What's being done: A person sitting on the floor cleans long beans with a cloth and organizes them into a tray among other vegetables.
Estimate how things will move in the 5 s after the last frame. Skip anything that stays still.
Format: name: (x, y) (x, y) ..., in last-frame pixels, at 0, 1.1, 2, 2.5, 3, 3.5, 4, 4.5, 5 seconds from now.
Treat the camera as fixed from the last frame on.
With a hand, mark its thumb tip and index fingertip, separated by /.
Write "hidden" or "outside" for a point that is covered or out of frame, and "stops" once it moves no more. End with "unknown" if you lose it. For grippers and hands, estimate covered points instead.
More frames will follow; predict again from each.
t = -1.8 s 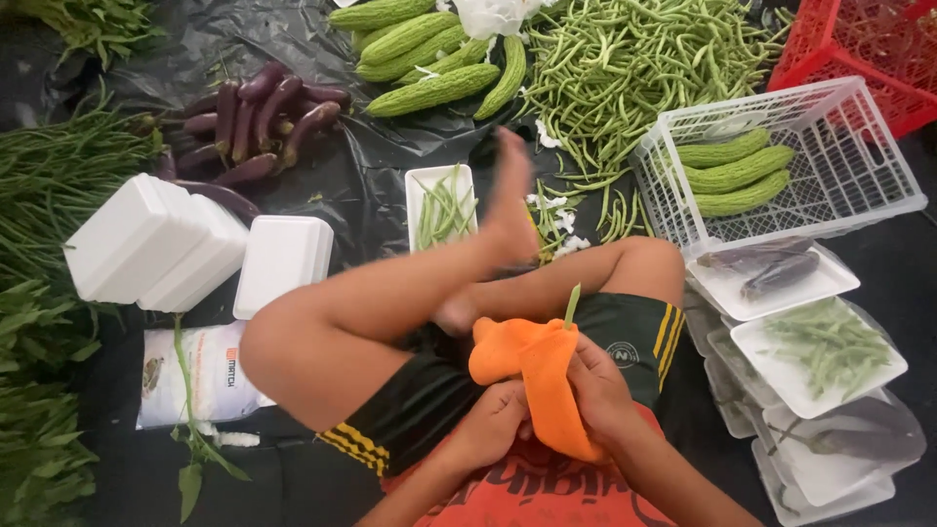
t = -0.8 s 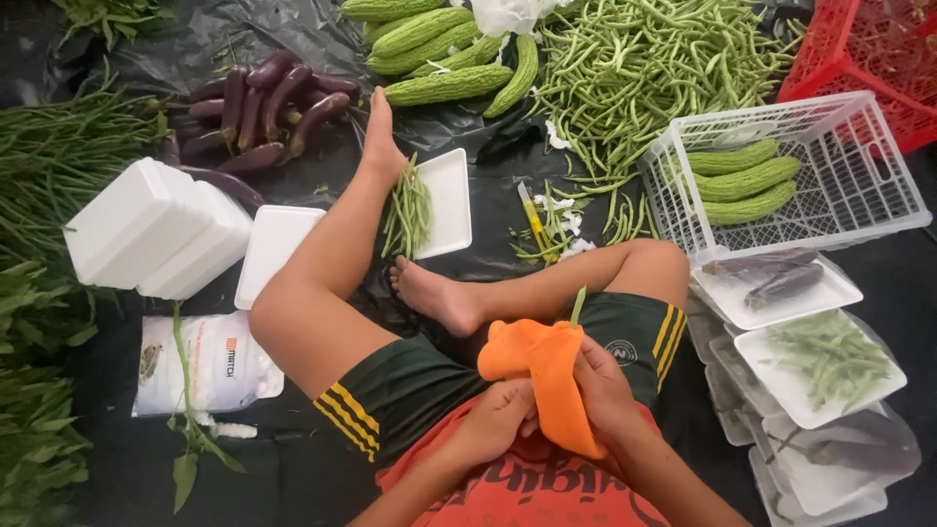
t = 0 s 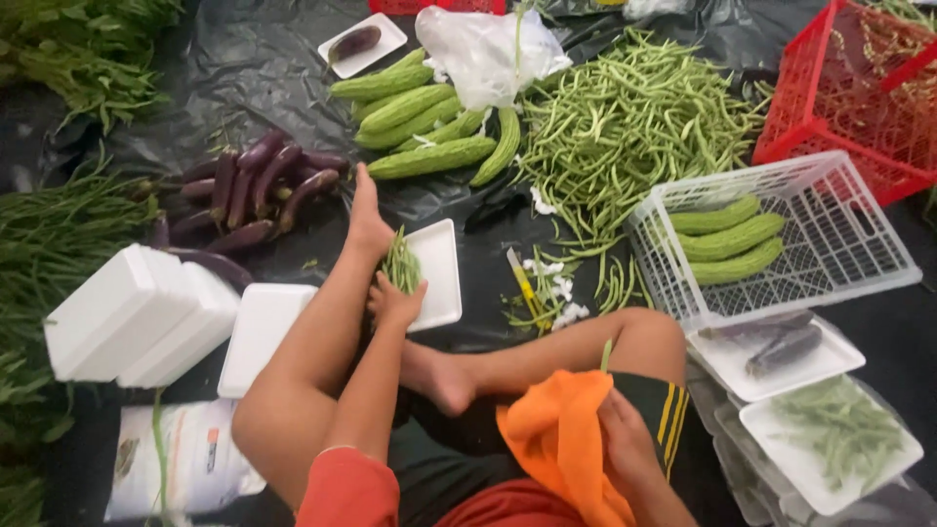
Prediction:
orange cloth: (564, 436) (545, 422) (544, 420) (546, 423) (546, 433) stops
bunch of green beans: (400, 266) (425, 245) (443, 265) (453, 267) (458, 265) (467, 271) (462, 259) (461, 267) (463, 274)
green bean: (606, 359) (579, 348) (574, 347) (569, 349) (563, 356) (562, 354) (555, 343) stops
left hand: (390, 203)/(363, 166) (381, 215)/(360, 168) (360, 183)/(345, 168) (456, 318)/(425, 287) (461, 307)/(433, 277) (343, 177)/(344, 190) (343, 172)/(336, 192) (478, 289)/(470, 288) (467, 326)/(443, 303)
right hand: (603, 396)/(580, 387) (580, 380)/(559, 380) (575, 377)/(556, 381) (571, 376)/(551, 381) (569, 382)/(554, 382) (569, 380)/(553, 381) (564, 370)/(546, 371) stops

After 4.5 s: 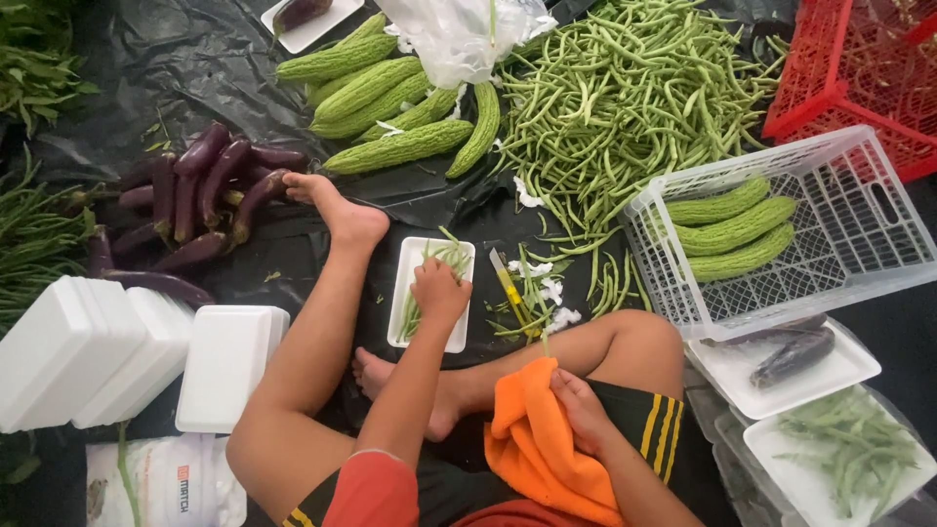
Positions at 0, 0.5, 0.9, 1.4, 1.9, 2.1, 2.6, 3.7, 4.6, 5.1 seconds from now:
orange cloth: (539, 435) (541, 441) (543, 445) (543, 435) (550, 435) (547, 437) (545, 439) (536, 475) (524, 482) (518, 462)
white foam tray: (432, 294) (432, 294) (432, 297) (436, 295) (424, 324) stops
bunch of green beans: (438, 274) (438, 287) (435, 305) stops
green bean: (546, 346) (548, 349) (549, 350) (553, 343) (549, 346) (549, 351) (543, 354) (517, 406) (491, 419) (492, 389)
left hand: (462, 284)/(454, 283) (451, 328)/(424, 304) (446, 337)/(422, 304) (435, 322)/(411, 305) (523, 423)/(513, 399) (507, 400)/(500, 391) (507, 404)/(500, 389) (475, 370)/(472, 363) (498, 391)/(482, 350) (482, 387)/(476, 365)
right hand: (556, 377)/(539, 375) (557, 380)/(541, 377) (559, 377)/(544, 380) (562, 372)/(547, 372) (556, 372)/(547, 379) (558, 374)/(551, 382) (552, 380)/(548, 388) (550, 444)/(528, 434) (527, 448)/(507, 438) (520, 423)/(513, 406)

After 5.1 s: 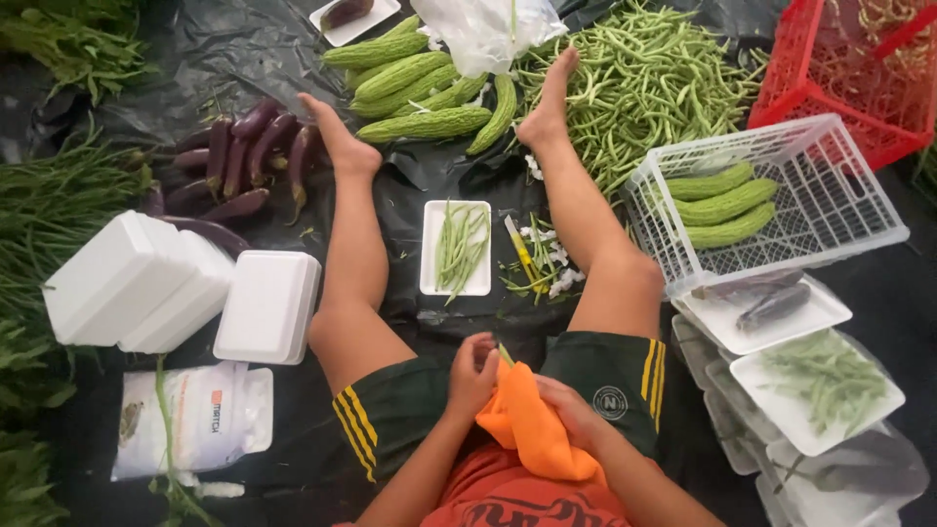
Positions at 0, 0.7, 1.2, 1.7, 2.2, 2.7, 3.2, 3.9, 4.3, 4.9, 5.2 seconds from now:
orange cloth: (529, 422) (525, 411) (523, 412) (523, 412) (520, 406) (536, 387) (528, 421) (527, 404) (525, 412) stops
green bean: (505, 356) (501, 342) (500, 346) (480, 347) (457, 345) (473, 357) (481, 354) (486, 344) (479, 347) (459, 363) (438, 361)
left hand: (496, 354)/(491, 337) (495, 358)/(501, 363) (502, 365)/(501, 362) (484, 351)/(484, 349) (429, 334)/(434, 335) (456, 335)/(461, 334) (480, 348)/(483, 348) (489, 356)/(490, 349) (484, 356)/(485, 353) (439, 344)/(442, 342) (421, 331)/(428, 327)
right hand: (531, 382)/(524, 375) (512, 363)/(507, 378) (510, 364)/(507, 381) (505, 368)/(508, 386) (512, 363)/(509, 375) (541, 346)/(543, 338) (591, 78)/(545, 66) (585, 75)/(568, 74) (586, 71)/(562, 78) (588, 71)/(537, 60) (586, 77)/(561, 78)

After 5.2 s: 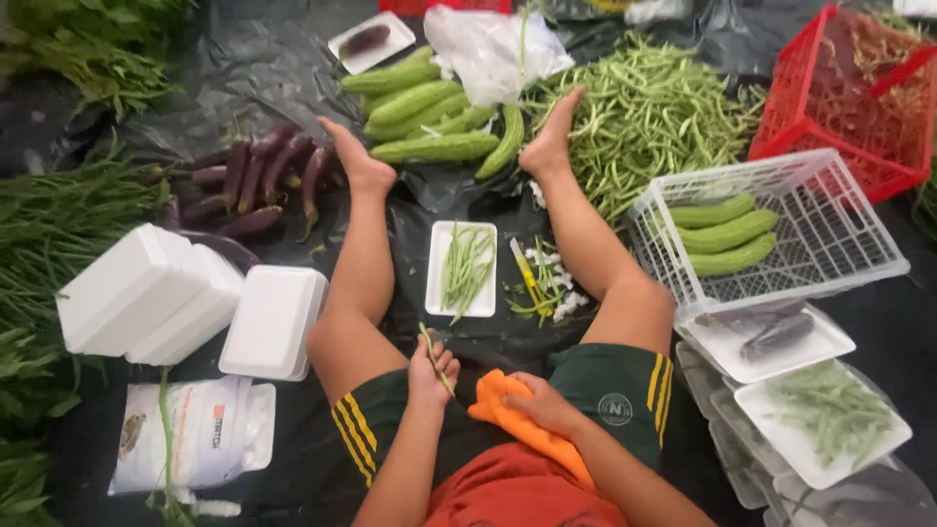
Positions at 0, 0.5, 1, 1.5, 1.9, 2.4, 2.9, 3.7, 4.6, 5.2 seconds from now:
orange cloth: (518, 416) (533, 425) (550, 382) (570, 334) (555, 346) (547, 339) (539, 362) (592, 397) (537, 405) (527, 404)
green bean: (436, 360) (468, 270) hidden hidden hidden hidden hidden hidden hidden hidden
curved green bean: hidden hidden hidden hidden hidden (592, 175) (561, 166) (481, 328) (468, 350) (498, 329)
green bean: hidden hidden hidden hidden hidden hidden (571, 183) (461, 321) (498, 324) (498, 324)
left hand: (420, 330)/(428, 326) (475, 274)/(473, 266) (477, 264)/(469, 246) (574, 198)/(579, 189) (593, 209)/(593, 175) (587, 184)/(593, 168) (565, 166)/(570, 160) (472, 354)/(481, 341) (467, 394)/(477, 410) (482, 373)/(485, 389)
right hand: (588, 82)/(565, 83) (570, 99)/(583, 86) unknown

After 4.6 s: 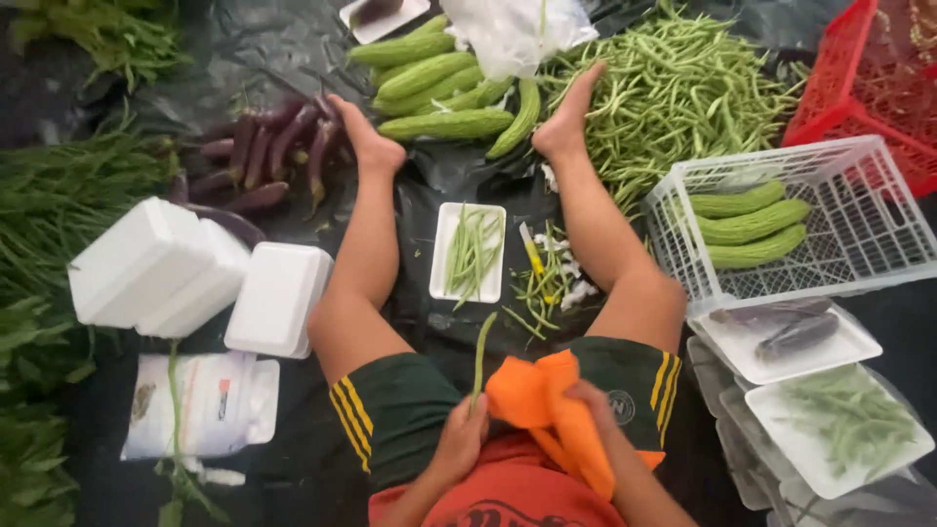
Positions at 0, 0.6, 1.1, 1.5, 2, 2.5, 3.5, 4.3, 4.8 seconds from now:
orange cloth: (553, 410) (542, 409) (538, 409) (539, 389) (539, 405) (539, 407) (544, 390) (536, 387) (532, 393)
curved green bean: (482, 351) (513, 331) (528, 339) (495, 319) (527, 333) (535, 336) (521, 353) (479, 327) (508, 323)
left hand: (479, 397)/(490, 415) (496, 376)/(498, 392) (500, 381)/(503, 394) (481, 366)/(490, 377) (502, 380)/(507, 376) (500, 371)/(510, 371) (490, 366)/(493, 388) (481, 353)/(494, 357) (487, 355)/(498, 365)
right hand: (607, 69)/(587, 71) (595, 76)/(555, 72) (594, 77)/(558, 77) (597, 71)/(552, 59) (596, 74)/(554, 65) (596, 72)/(553, 67) (598, 71)/(553, 61) (598, 72)/(567, 71) (583, 74)/(586, 76)

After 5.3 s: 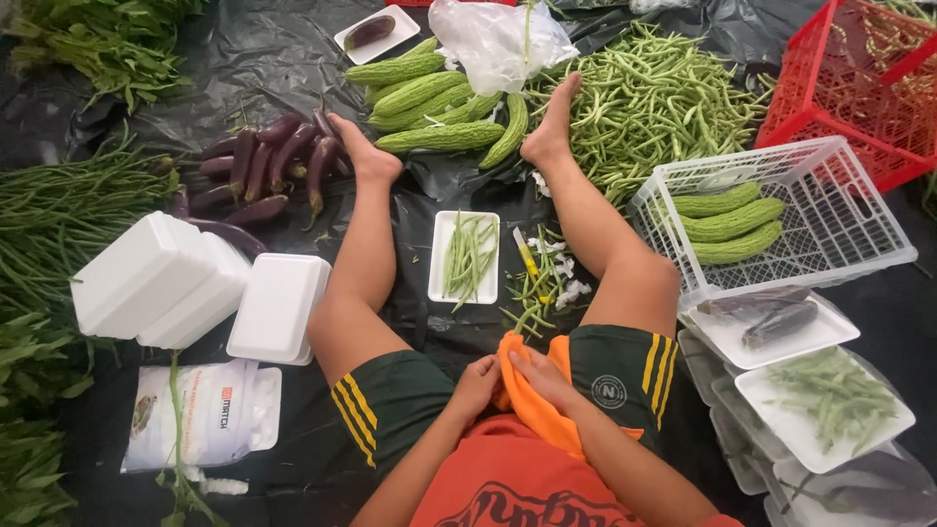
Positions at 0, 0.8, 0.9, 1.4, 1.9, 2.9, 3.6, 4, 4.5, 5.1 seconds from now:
orange cloth: (536, 395) (555, 378) (550, 375) (543, 418) (540, 445) (530, 434) (555, 432) (567, 425) (546, 421) (551, 406)
curved green bean: (521, 324) (528, 350) (517, 343) (473, 327) (486, 335) (495, 341) (500, 340) (495, 334) (493, 328) (482, 321)
green bean: hidden hidden hidden hidden hidden hidden (635, 236) (682, 241) (523, 301) (450, 348)
left hand: (500, 360)/(510, 370) (512, 367)/(518, 374) (505, 359)/(513, 367) (499, 361)/(497, 356) (503, 370)/(510, 375) (512, 377)/(519, 383) (518, 375)/(525, 379) (514, 367)/(521, 371) (492, 355)/(511, 369) (482, 348)/(504, 352)
right hand: (580, 79)/(578, 80) (594, 75)/(577, 79) (590, 74)/(581, 78) (575, 66)/(572, 72) (564, 62)/(563, 71) (564, 62)/(564, 68) (567, 64)/(566, 66) (573, 65)/(566, 67) (587, 63)/(560, 72) (586, 68)/(559, 75)

